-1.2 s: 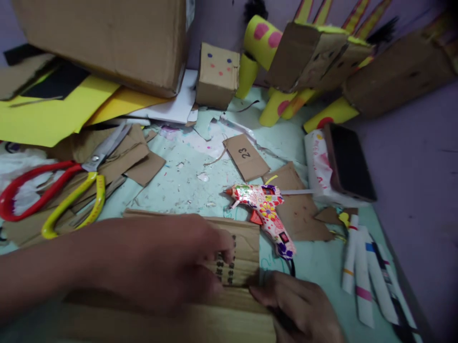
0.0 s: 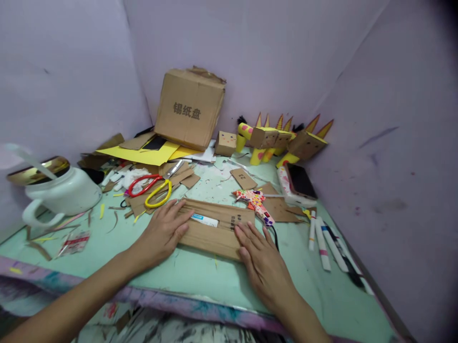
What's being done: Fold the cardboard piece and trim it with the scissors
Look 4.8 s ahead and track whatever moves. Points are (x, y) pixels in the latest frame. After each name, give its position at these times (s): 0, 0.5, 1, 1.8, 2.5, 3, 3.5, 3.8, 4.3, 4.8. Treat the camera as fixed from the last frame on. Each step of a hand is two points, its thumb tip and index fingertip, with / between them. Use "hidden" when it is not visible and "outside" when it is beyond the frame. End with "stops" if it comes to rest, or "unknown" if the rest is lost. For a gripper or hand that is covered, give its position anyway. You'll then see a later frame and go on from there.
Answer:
folded cardboard piece with label: (213, 229) (213, 230) (213, 229) (214, 230) (217, 199) (214, 198) (216, 200) (216, 202) (217, 205) (207, 190)
left hand: (185, 226)/(193, 212) (185, 225)/(193, 211) (185, 230)/(190, 210) (179, 219)/(181, 203) (168, 210)/(157, 188) (187, 207)/(181, 186) (191, 209)/(183, 189) (189, 209)/(183, 193) (190, 209)/(185, 195) (185, 201)/(178, 187)
right hand: (243, 248)/(233, 229) (243, 249)/(233, 231) (243, 247)/(243, 226) (253, 243)/(253, 225) (251, 220)/(276, 188) (248, 209)/(258, 190) (250, 206)/(261, 192) (253, 206)/(258, 194) (252, 205)/(255, 198) (272, 196)/(272, 189)

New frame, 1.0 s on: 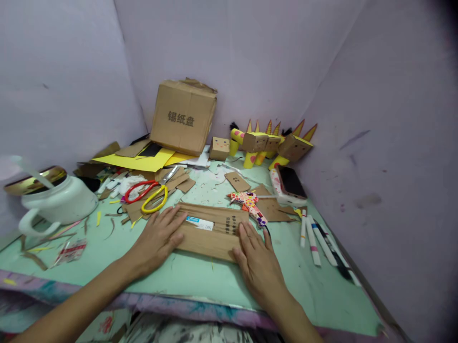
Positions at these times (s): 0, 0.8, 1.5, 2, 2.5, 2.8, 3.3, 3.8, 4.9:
folded cardboard piece with label: (209, 232) (209, 232) (211, 201) (208, 201) (211, 203) (210, 204) (211, 208) (201, 194) (250, 203)
left hand: (181, 233)/(186, 214) (175, 223)/(177, 208) (164, 214)/(154, 194) (182, 210)/(176, 191) (186, 212)/(178, 194) (184, 212)/(179, 197) (186, 212)/(181, 199) (180, 204)/(173, 192) unknown
right hand: (238, 248)/(238, 227) (247, 243)/(247, 226) (242, 220)/(265, 189) (241, 210)/(250, 192) (243, 207)/(254, 194) (245, 207)/(251, 195) (245, 206)/(248, 199) (262, 197)/(263, 190) (243, 214)/(251, 201)

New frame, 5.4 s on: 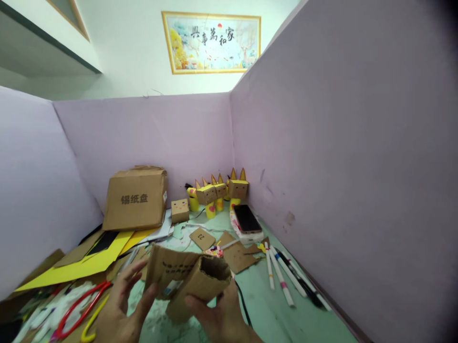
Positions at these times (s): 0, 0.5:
folded cardboard piece with label: (189, 278) (159, 311)
left hand: (155, 278)/(144, 261) (151, 318)/(156, 311)
right hand: (186, 306)/(200, 265) (202, 272)/(213, 243)

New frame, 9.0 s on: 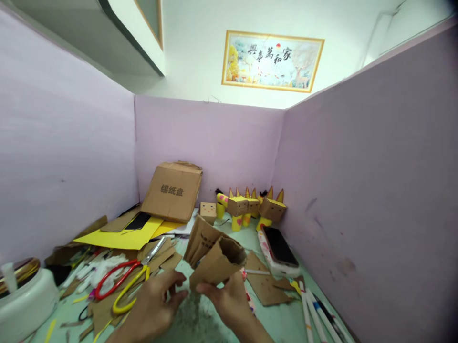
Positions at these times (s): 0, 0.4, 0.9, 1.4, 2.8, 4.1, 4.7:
folded cardboard piece with label: (213, 255) (201, 260) (223, 250) (211, 257) (214, 267) (207, 259) (203, 263)
left hand: (184, 292)/(185, 287) (195, 296)/(196, 294) (196, 286)/(181, 265) (195, 284)/(185, 273) (197, 287)/(193, 278) (173, 267)/(179, 261) (181, 276)/(183, 259)
right hand: (195, 285)/(204, 273) (193, 290)/(201, 271) (233, 246)/(231, 243) (221, 257)/(223, 246) (242, 242)/(243, 237) (222, 253)/(224, 245) (219, 258)/(220, 251)

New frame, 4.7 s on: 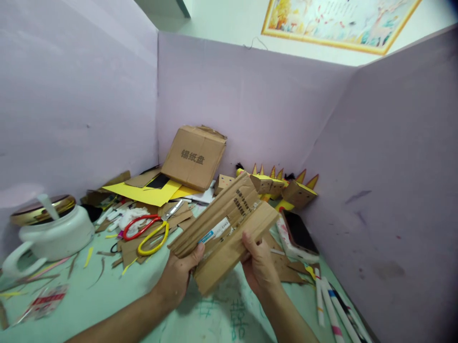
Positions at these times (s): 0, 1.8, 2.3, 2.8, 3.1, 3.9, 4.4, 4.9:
folded cardboard piece with label: (225, 232) (271, 217) (275, 217) (289, 215) (270, 217) (269, 219) (270, 220) (286, 216)
red and yellow scissors: (155, 226) (159, 223) (172, 231) (201, 248) (197, 253) (198, 254) (200, 257) (196, 256)
left hand: (204, 239)/(203, 223) (158, 226)/(147, 237) (183, 221)/(187, 220) (196, 261)/(209, 234) (193, 263)/(208, 238) (195, 262)/(213, 243) (192, 270)/(210, 245) (192, 265)/(207, 246)
right hand: (244, 231)/(241, 223) (270, 228)/(271, 224) (281, 226)/(281, 218) (290, 227)/(295, 217) (267, 232)/(274, 221) (269, 232)/(274, 224) (272, 233)/(279, 224) (287, 228)/(293, 221)

